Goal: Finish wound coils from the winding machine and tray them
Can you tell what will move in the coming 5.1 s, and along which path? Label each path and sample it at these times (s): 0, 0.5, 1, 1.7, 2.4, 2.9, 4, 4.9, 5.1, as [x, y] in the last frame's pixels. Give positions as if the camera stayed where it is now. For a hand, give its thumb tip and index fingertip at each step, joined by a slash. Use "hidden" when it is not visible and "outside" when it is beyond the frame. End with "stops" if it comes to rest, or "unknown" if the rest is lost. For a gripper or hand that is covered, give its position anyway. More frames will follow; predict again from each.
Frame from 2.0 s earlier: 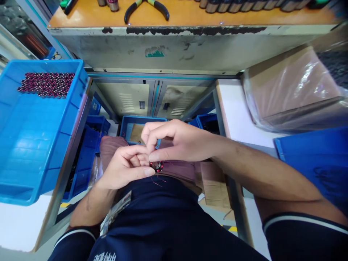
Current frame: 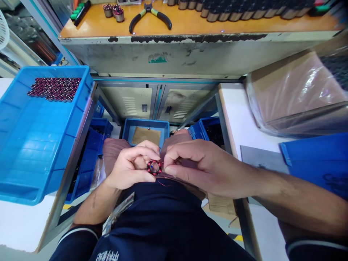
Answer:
ring-shaped stator coil with red windings: [154, 167] [151, 170] [148, 170] [152, 172] [156, 160] [158, 164] [155, 171] [156, 174] [158, 173]
left hand: [158, 184]/[159, 160] [149, 185]/[156, 164] [144, 183]/[153, 165] [146, 184]/[155, 167] [158, 176]/[155, 148] [156, 172]/[158, 160] [147, 177]/[160, 159] [132, 175]/[148, 162] [151, 179]/[161, 171]
right hand: [166, 167]/[172, 175] [165, 170]/[160, 159] unknown

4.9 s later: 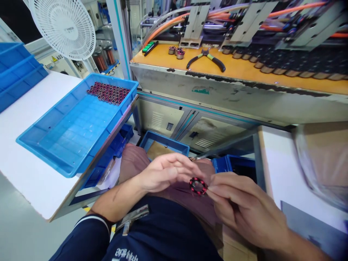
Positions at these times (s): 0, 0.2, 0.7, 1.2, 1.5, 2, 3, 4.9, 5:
ring-shaped stator coil with red windings: [198, 186] [197, 187] [197, 182] [194, 162] [198, 179] [197, 160] [197, 162] [187, 200] [186, 199]
left hand: [181, 178]/[188, 173] [194, 188]/[198, 187] [179, 175]/[186, 166] [192, 181]/[194, 162] [184, 168]/[195, 171] [195, 177]/[191, 162] [195, 173]/[199, 154] [180, 205]/[186, 207] [179, 203]/[184, 207]
right hand: [209, 188]/[204, 190] [208, 188]/[203, 190] [207, 180]/[205, 183] [207, 169]/[206, 171] [207, 176]/[207, 179] [214, 164]/[213, 170] [214, 164]/[213, 168] [220, 194]/[190, 181] [213, 205]/[178, 186]

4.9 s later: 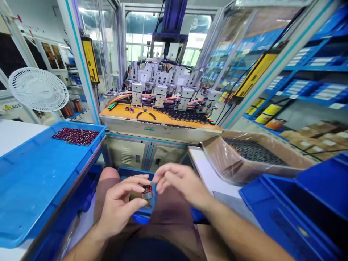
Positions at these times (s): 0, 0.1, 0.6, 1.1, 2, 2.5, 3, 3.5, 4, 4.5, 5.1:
ring-shaped stator coil with red windings: [147, 192] [147, 194] [153, 200] [155, 183] [145, 168] [147, 166] [134, 158] [125, 162] [132, 163] [137, 165] [136, 167]
wire cutters with black and green handles: [146, 112] [146, 112] [146, 112] [146, 112] [146, 112] [146, 112] [146, 112] [149, 116] [160, 165] [152, 182] [151, 181]
left hand: [146, 201]/[145, 193] [145, 201]/[145, 195] [151, 207]/[153, 202] [146, 191]/[145, 179] [146, 172]/[146, 165] [145, 172]/[149, 164] [133, 164]/[136, 159] [125, 168]/[127, 162] [131, 169]/[134, 163] [135, 172]/[139, 165] [135, 173]/[138, 166]
right hand: [159, 181]/[150, 184] [158, 187]/[144, 192] [160, 201]/[146, 196] [156, 189]/[156, 181] [157, 167]/[155, 172] [154, 164]/[152, 169] [141, 123]/[145, 117] [148, 118]/[150, 117] [160, 172]/[156, 160] [161, 198]/[149, 172] [156, 198]/[147, 172]

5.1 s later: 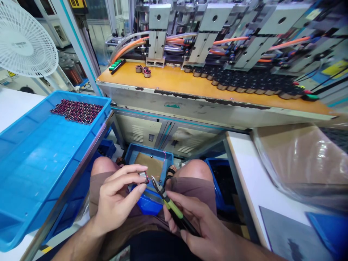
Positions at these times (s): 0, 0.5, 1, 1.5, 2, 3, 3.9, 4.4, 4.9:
ring-shaped stator coil with red windings: [144, 178] [143, 179] [142, 182] [146, 183] [146, 186] [136, 180] [49, 140] [60, 126] hidden
wire cutters with black and green handles: [167, 200] [170, 190] [173, 198] [170, 203] [167, 205] [172, 149] [171, 98] [170, 83] [167, 79]
left hand: [142, 186]/[146, 181] [141, 187]/[144, 184] [141, 192]/[129, 177] [141, 194]/[137, 179] [142, 196]/[139, 178] [132, 181]/[134, 172] [53, 131]/[56, 131] [62, 120]/[61, 121] unknown
right hand: [175, 233]/[163, 193] [171, 215]/[163, 186] [180, 229]/[169, 194] [184, 244]/[170, 198] [181, 247]/[163, 200] [183, 163]/[165, 137] unknown

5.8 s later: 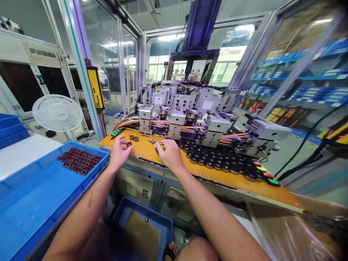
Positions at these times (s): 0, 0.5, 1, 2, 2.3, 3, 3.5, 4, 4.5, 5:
ring-shaped stator coil with red windings: [128, 145] [116, 220] [108, 241] outside outside outside outside outside outside outside
left hand: [134, 146]/[127, 136] [119, 230]/[114, 201] [110, 252]/[103, 217] outside/[121, 240] outside/[130, 259] outside outside outside outside outside
right hand: [157, 144]/[158, 144] [137, 216]/[130, 198] outside outside [131, 260]/outside outside outside outside outside outside

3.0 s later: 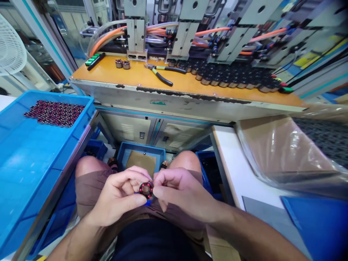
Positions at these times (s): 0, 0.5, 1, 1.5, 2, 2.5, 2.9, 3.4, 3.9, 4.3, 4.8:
ring-shaped stator coil with red windings: [146, 191] [151, 202] [148, 194] [149, 197] [147, 197] [148, 200] [150, 199] [150, 200] [150, 201] [150, 200] [153, 196]
left hand: [146, 201]/[150, 184] [154, 215]/[159, 200] [148, 206]/[149, 188] [150, 210]/[152, 189] [153, 216]/[154, 190] [150, 218]/[154, 190] [154, 220]/[156, 196] [154, 221]/[158, 195] [152, 224]/[156, 197] [152, 221]/[156, 198] [159, 215]/[160, 190]
right hand: [152, 191]/[161, 198] [140, 192]/[148, 194] [155, 183]/[159, 190] [155, 189]/[159, 202] [160, 193]/[164, 206] [163, 206]/[156, 198] [166, 201]/[161, 202] [162, 212]/[159, 200] [161, 214]/[159, 198] [162, 204]/[157, 203] [166, 194]/[164, 200]

